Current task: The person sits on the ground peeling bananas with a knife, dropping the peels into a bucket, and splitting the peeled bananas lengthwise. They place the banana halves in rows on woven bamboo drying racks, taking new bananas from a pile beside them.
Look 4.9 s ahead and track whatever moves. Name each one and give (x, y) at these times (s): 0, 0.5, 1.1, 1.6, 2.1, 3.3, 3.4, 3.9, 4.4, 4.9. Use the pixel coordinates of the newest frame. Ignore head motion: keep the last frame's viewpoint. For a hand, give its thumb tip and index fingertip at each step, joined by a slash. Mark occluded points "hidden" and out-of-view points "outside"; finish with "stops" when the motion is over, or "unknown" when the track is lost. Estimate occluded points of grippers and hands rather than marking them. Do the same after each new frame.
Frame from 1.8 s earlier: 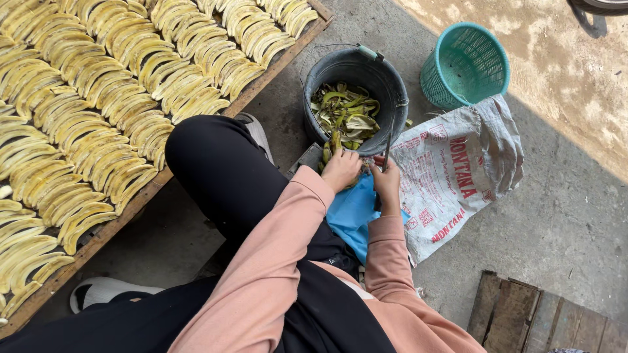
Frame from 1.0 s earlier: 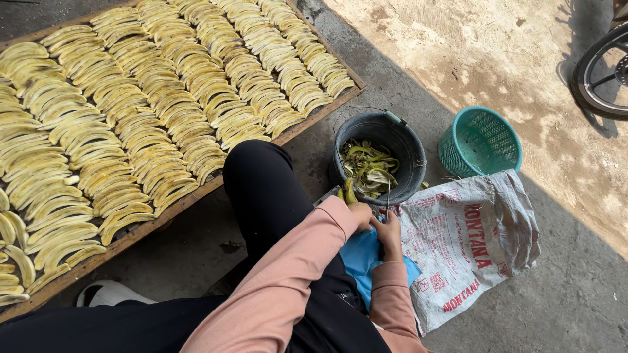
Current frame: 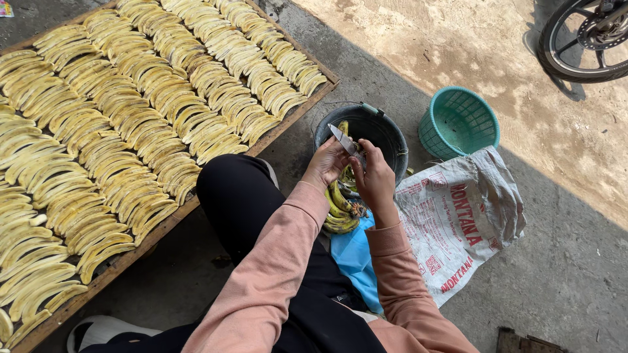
kitchen knife: (348, 145) (396, 104) (377, 117) (350, 128) (419, 98) (321, 148) (321, 145) (166, 75) (86, 93) (132, 92)
banana: (342, 137) (340, 148) (345, 137) (329, 138) (344, 149) (321, 143) (323, 144) (196, 104) outside outside
left hand: (347, 136)/(349, 128) (343, 141)/(346, 141) (353, 137)/(348, 127) (321, 125)/(328, 123) (352, 137)/(352, 128) (301, 122)/(316, 124) (305, 122)/(320, 125) (163, 83)/(186, 64) outside outside
right hand: (352, 159)/(363, 141) (394, 114)/(407, 104) (360, 123)/(359, 126) (342, 148)/(344, 138) (411, 111)/(411, 110) (330, 163)/(328, 141) (331, 160)/(329, 137) (217, 113)/(199, 71) (113, 108)/(78, 64) (149, 106)/(130, 73)

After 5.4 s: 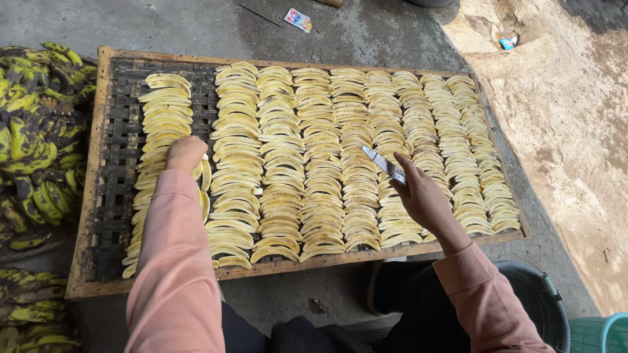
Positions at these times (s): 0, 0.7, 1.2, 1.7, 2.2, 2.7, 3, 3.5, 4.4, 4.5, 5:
kitchen knife: (387, 167) (384, 169) (377, 171) (377, 173) (378, 172) (382, 173) (379, 174) (387, 174) outside outside outside
banana: (203, 157) (181, 146) (188, 154) (188, 142) (177, 116) (201, 131) (201, 133) (205, 132) stops
left hand: (197, 150)/(201, 150) (186, 145)/(174, 143) (205, 154)/(186, 151) (199, 147)/(181, 135) (182, 111)/(182, 106) (197, 122)/(191, 111) (196, 123)/(187, 112) (205, 134)/(194, 131) (543, 351)/(553, 341) outside/(513, 334) (480, 338)/(496, 326)
right hand: (392, 182)/(397, 153) (389, 185)/(393, 159) (383, 186)/(387, 160) (383, 188)/(387, 162) (385, 187)/(389, 161) (387, 187)/(392, 161) (386, 190)/(391, 162) (394, 190)/(400, 162) (494, 352)/(506, 352) outside (475, 352)/(485, 352)

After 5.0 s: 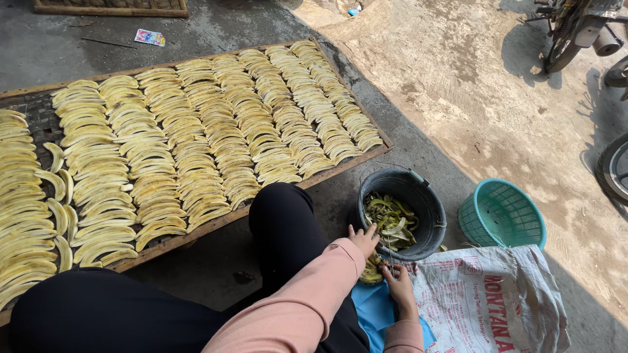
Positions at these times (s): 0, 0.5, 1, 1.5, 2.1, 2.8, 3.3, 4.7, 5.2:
kitchen knife: (391, 266) (404, 272) (387, 286) (395, 225) (387, 221) (428, 199) (418, 197) (408, 209) (459, 203)
banana: hidden hidden hidden (386, 222) (386, 218) (395, 219) (389, 186) (375, 194) (388, 195)
left hand: (377, 242)/(387, 228) (376, 259)/(375, 257) (370, 267)/(366, 256) (389, 199)/(390, 201) (387, 194)/(396, 199) (405, 201)/(411, 211) (393, 182)/(396, 177) (383, 177)/(376, 174) (403, 204)/(400, 188)
right hand: (378, 256)/(390, 254) (377, 266)/(385, 266) (373, 258)/(393, 259) (397, 238)/(413, 222) (388, 232)/(399, 213) (426, 201)/(425, 202) (406, 193)/(405, 188) (394, 208)/(402, 201) (441, 204)/(445, 209)

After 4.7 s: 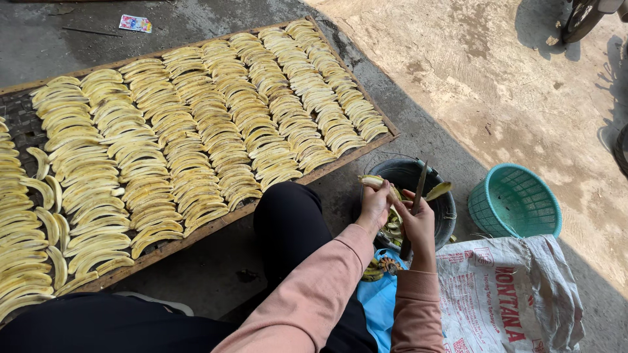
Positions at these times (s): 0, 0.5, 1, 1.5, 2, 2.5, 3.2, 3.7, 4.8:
kitchen knife: (416, 201) (470, 192) (372, 206) (363, 192) (253, 154) (232, 134) (211, 114) (205, 127) (212, 136)
banana: (381, 186) (395, 188) (361, 176) (357, 175) (234, 158) (148, 199) outside outside (12, 156)
left hand: (389, 169)/(381, 165) (411, 197)/(407, 180) (346, 158)/(355, 152) (336, 145)/(346, 145) (209, 118)/(232, 114) (152, 166)/(168, 157) (13, 172)/(1, 167) (26, 157)/(21, 163) (30, 156)/(31, 155)
right hand: (401, 200)/(409, 192) (451, 195)/(455, 199) (383, 215)/(378, 193) (368, 205)/(368, 179) (270, 182)/(261, 150) (199, 193)/(180, 166) (221, 127)/(213, 93) (217, 138)/(209, 111) (224, 146)/(216, 120)

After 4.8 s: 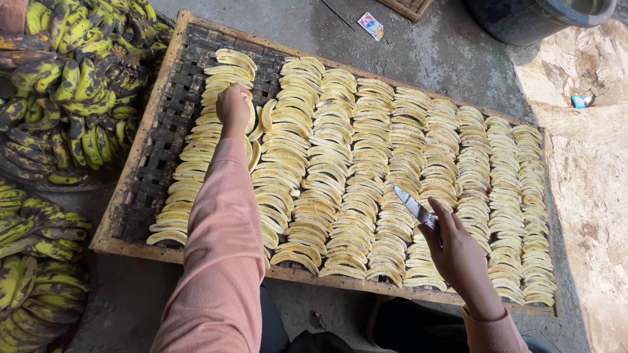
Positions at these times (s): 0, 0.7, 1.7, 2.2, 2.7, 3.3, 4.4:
kitchen knife: (416, 209) (409, 211) (415, 212) (412, 214) (411, 214) outside outside
banana: (247, 103) (267, 104) (265, 93) (273, 93) stops
left hand: (243, 95)/(244, 94) (268, 113)/(252, 97) (253, 77)/(255, 76) (252, 105)/(250, 102) (252, 114)/(244, 101) (480, 179)/(504, 182) outside
right hand: (421, 228)/(431, 199) (415, 230)/(425, 203) (421, 231)/(430, 203) (418, 232)/(427, 205) (418, 233)/(426, 204) outside outside

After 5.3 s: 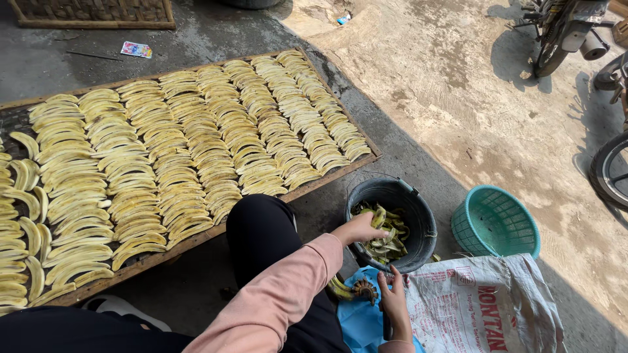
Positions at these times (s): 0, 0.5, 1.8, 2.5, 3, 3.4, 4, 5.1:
kitchen knife: (390, 276) (378, 207) (382, 204) (405, 205) (404, 200) (437, 202) (410, 207) (404, 209)
banana: (379, 220) (357, 191) (369, 203) (379, 209) (386, 209) (371, 197) (384, 205) (371, 195)
left hand: (392, 236)/(377, 226) (367, 184)/(368, 184) (369, 190)/(369, 194) (391, 212)/(383, 198) (389, 215)/(388, 201) (379, 198)/(377, 183) (380, 207)/(385, 194) (380, 184)/(370, 175)
right hand: (377, 273)/(389, 263) (378, 217)/(393, 195) (367, 219)/(369, 212) (388, 205)/(392, 198) (390, 204)/(391, 201) (411, 206)/(415, 204) (390, 205)/(391, 204) (386, 207)/(383, 204)

